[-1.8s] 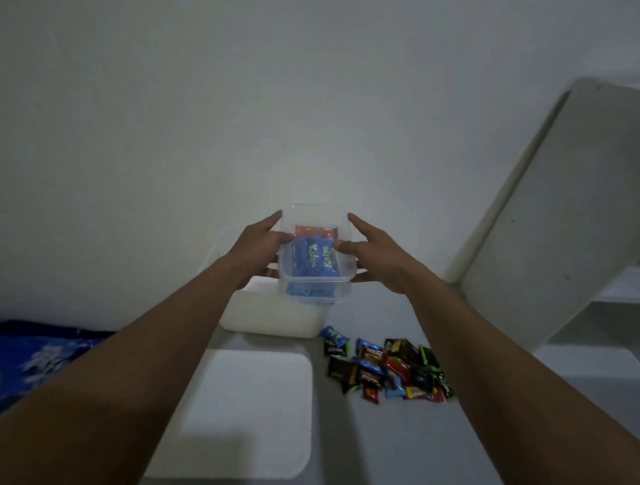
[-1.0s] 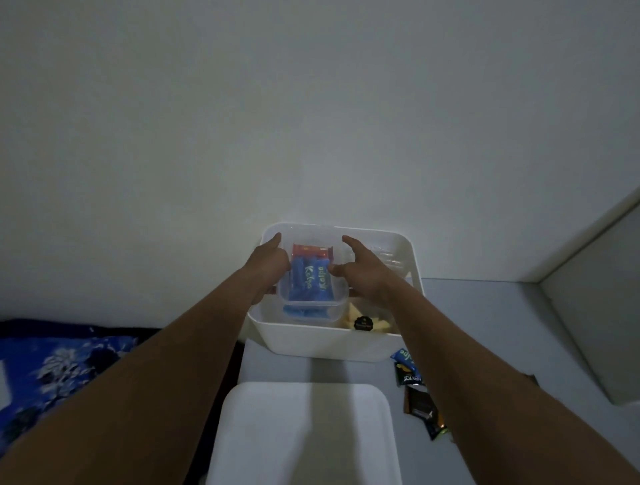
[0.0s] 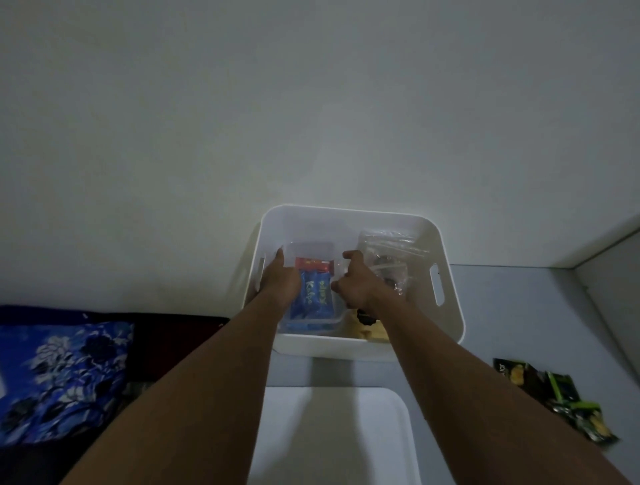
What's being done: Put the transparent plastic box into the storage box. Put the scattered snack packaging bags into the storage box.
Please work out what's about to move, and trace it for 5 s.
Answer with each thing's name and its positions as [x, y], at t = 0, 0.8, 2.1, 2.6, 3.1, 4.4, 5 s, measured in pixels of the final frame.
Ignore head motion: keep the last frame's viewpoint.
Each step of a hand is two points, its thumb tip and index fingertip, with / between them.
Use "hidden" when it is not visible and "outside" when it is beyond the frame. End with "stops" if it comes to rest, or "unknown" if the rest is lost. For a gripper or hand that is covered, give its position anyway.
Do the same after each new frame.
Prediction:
transparent plastic box with snacks: [313, 289] [299, 270] stops
handful of blue and brown snack packets: [478, 398] [478, 398] [478, 394] [505, 385] [484, 330] [401, 306] [396, 325]
handful of black and green snack packets: [560, 390] hidden [532, 386] [567, 374] [555, 328] [423, 325] [423, 325]
bunch of dark brown and black snack packets: [447, 414] [447, 414] [447, 414] [447, 414] [447, 414] [447, 414] [459, 420]
left hand: [287, 261]/[286, 247] [395, 265]/[366, 231] [513, 406]/[489, 384] [532, 391]/[513, 387] [511, 328]/[487, 327] [425, 296]/[403, 296] [487, 429]/[458, 397]
right hand: [330, 283]/[344, 252] [428, 269]/[428, 249] [531, 389]/[532, 368] [568, 374]/[574, 367] [551, 318]/[556, 312] [445, 279]/[447, 263] [485, 351]/[484, 323]

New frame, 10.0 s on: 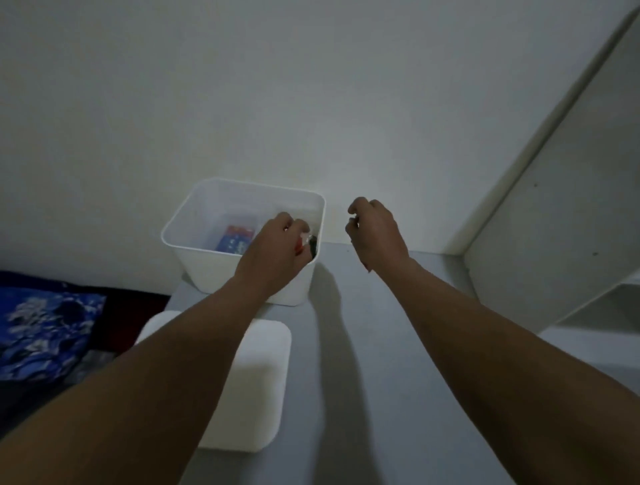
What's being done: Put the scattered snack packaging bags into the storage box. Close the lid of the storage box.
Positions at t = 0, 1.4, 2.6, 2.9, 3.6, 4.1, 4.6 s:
white storage box lid: [230, 378] [230, 378] [189, 370] [180, 331] [231, 225] [249, 218] [247, 218]
left hand: [306, 246]/[303, 232] [248, 255]/[244, 246] [137, 366]/[122, 343] [121, 320]/[98, 293] [188, 217]/[169, 207] [210, 209]/[187, 201] [204, 208]/[179, 192]
right hand: [356, 220]/[354, 211] [292, 243]/[317, 229] [246, 385]/[279, 366] [257, 345]/[280, 317] [290, 230]/[308, 231] [296, 221]/[329, 212] [295, 224]/[321, 220]

